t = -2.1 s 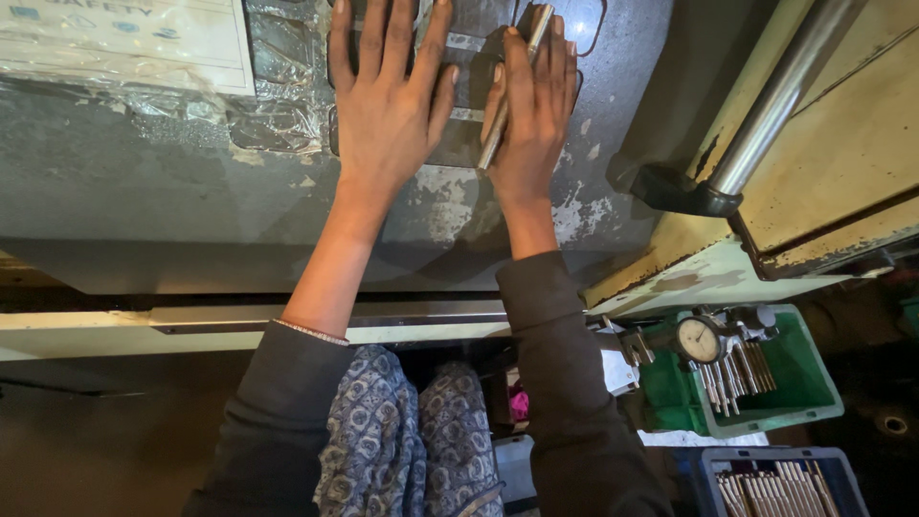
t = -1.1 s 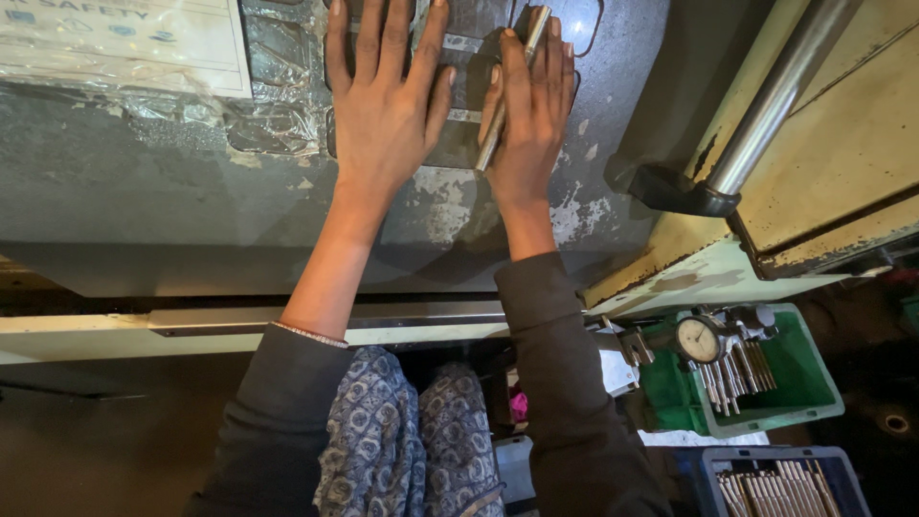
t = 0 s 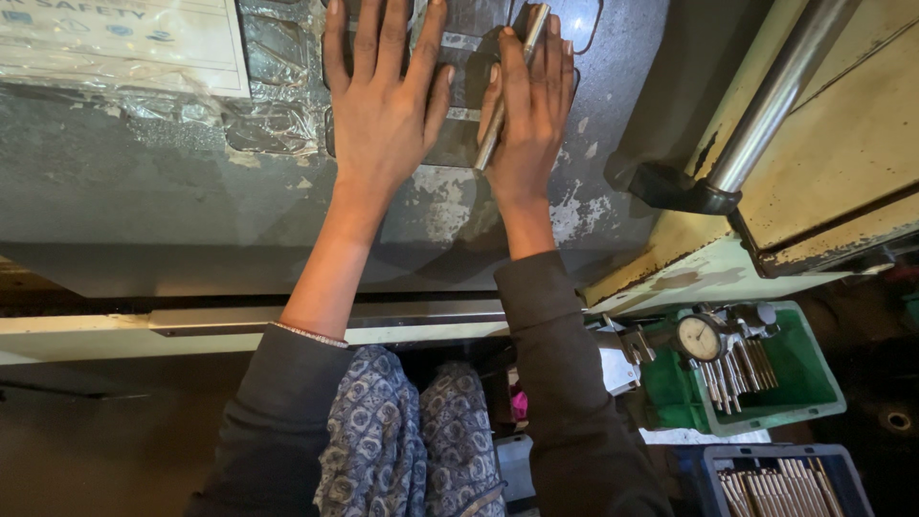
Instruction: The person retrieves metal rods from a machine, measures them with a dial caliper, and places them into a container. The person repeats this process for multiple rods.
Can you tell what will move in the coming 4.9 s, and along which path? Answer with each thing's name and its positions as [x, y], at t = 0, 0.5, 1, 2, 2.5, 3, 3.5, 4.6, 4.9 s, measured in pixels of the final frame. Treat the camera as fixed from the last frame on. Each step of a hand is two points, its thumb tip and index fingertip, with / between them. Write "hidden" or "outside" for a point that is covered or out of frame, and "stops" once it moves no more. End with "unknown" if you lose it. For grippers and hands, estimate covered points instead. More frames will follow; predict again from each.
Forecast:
dull steel rod: [513, 88] [513, 89] [511, 89] [509, 98] [511, 100] [508, 103] [511, 103] [511, 106] [525, 122]
right hand: [499, 70]/[510, 32] [500, 72]/[511, 35] [499, 72]/[510, 33] [501, 82]/[509, 44] [498, 84]/[511, 44] [500, 84]/[509, 43] [502, 86]/[511, 46] [503, 89]/[514, 50] [514, 102]/[532, 66]

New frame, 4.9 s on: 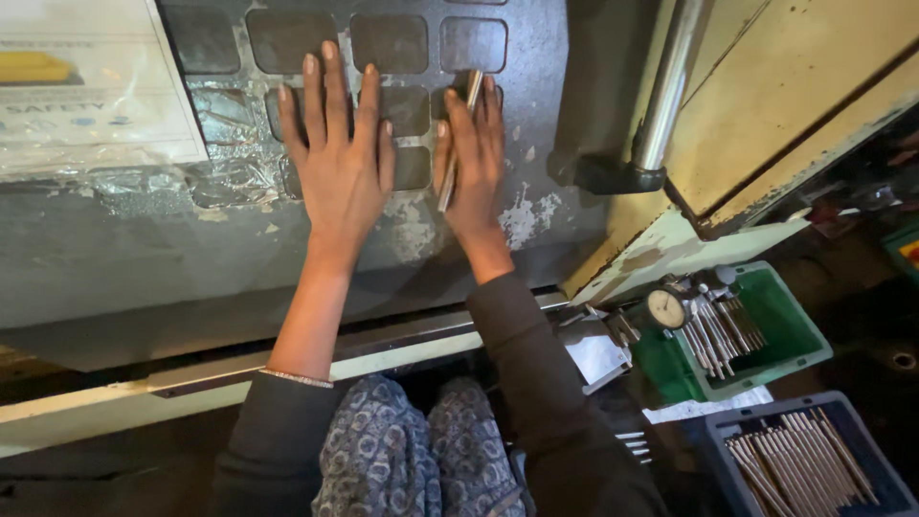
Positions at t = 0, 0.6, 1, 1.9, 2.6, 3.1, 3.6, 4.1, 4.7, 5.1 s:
gray sliding machine door with steel handle: [399, 217] [399, 217] [399, 217] [399, 217] [406, 220] [320, 231] [52, 258] outside outside outside
dull steel rod: [459, 141] [456, 147] [458, 147] [582, 237] [673, 263] [644, 253] [573, 251] [474, 240] [342, 180] [285, 142]
right hand: [447, 125]/[454, 92] [448, 132]/[454, 97] [450, 132]/[454, 98] [580, 209]/[591, 188] [683, 236]/[670, 229] [652, 228]/[638, 222] [590, 226]/[561, 221] [487, 211]/[454, 216] [347, 134]/[321, 165] [282, 106]/[269, 116]

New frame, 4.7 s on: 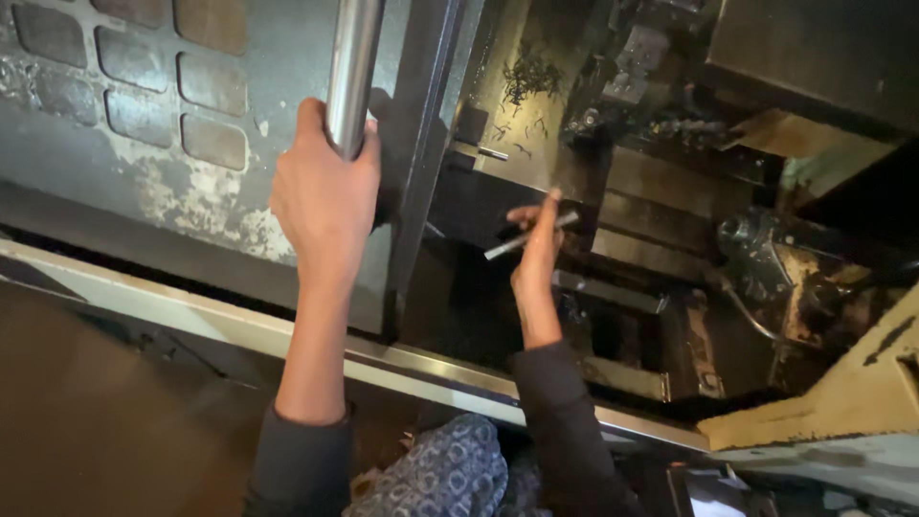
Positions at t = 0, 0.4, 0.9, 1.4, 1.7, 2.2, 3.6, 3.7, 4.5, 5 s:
gray sliding machine door with steel handle: [141, 165] [135, 163] [131, 167] [131, 164] [127, 162] [128, 163] [127, 159] [132, 165] [184, 187] [339, 232]
dull steel rod: [531, 236] [494, 182] [517, 179] [508, 158] [496, 154] [492, 151] [490, 150] [491, 151] [504, 182] hidden
shiny machined steel rod: [492, 154] [492, 153] [520, 159] [480, 182] [509, 193] [508, 192] [508, 193] [504, 196] [528, 337] [651, 410]
left hand: [369, 123]/[330, 121] [369, 120]/[329, 126] [364, 122]/[324, 128] [369, 122]/[325, 132] [368, 116]/[323, 126] [365, 116]/[322, 124] [366, 116]/[329, 123] [373, 119]/[341, 127] [410, 160]/[387, 169] [621, 223]/[599, 212]
right hand: [554, 197]/[519, 216] [505, 154]/[491, 159] [566, 149]/[535, 153] [519, 133]/[499, 145] [516, 154]/[534, 162] [505, 159]/[510, 158] [503, 158]/[509, 159] [502, 159]/[510, 159] [515, 286]/[520, 278] [641, 348]/[647, 349]

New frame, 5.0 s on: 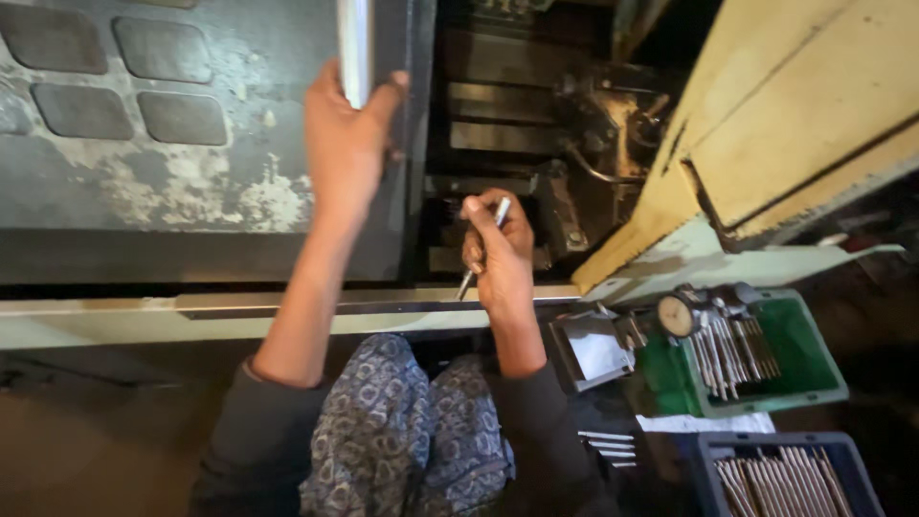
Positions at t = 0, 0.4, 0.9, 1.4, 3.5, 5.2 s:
gray sliding machine door with steel handle: [101, 172] [289, 182] [401, 171] [417, 169] hidden [404, 160]
shiny machined steel rod: [484, 248] [621, 265] [905, 277] [897, 251] [628, 322] [642, 310]
left hand: [402, 75]/[384, 73] [589, 90]/[557, 83] [713, 84]/[679, 54] [727, 81]/[698, 36] unknown
right hand: [475, 204]/[483, 205] [617, 218]/[628, 214] [892, 235]/[914, 214] [874, 215]/[889, 213] [611, 328]/[617, 320] [632, 314]/[642, 303]

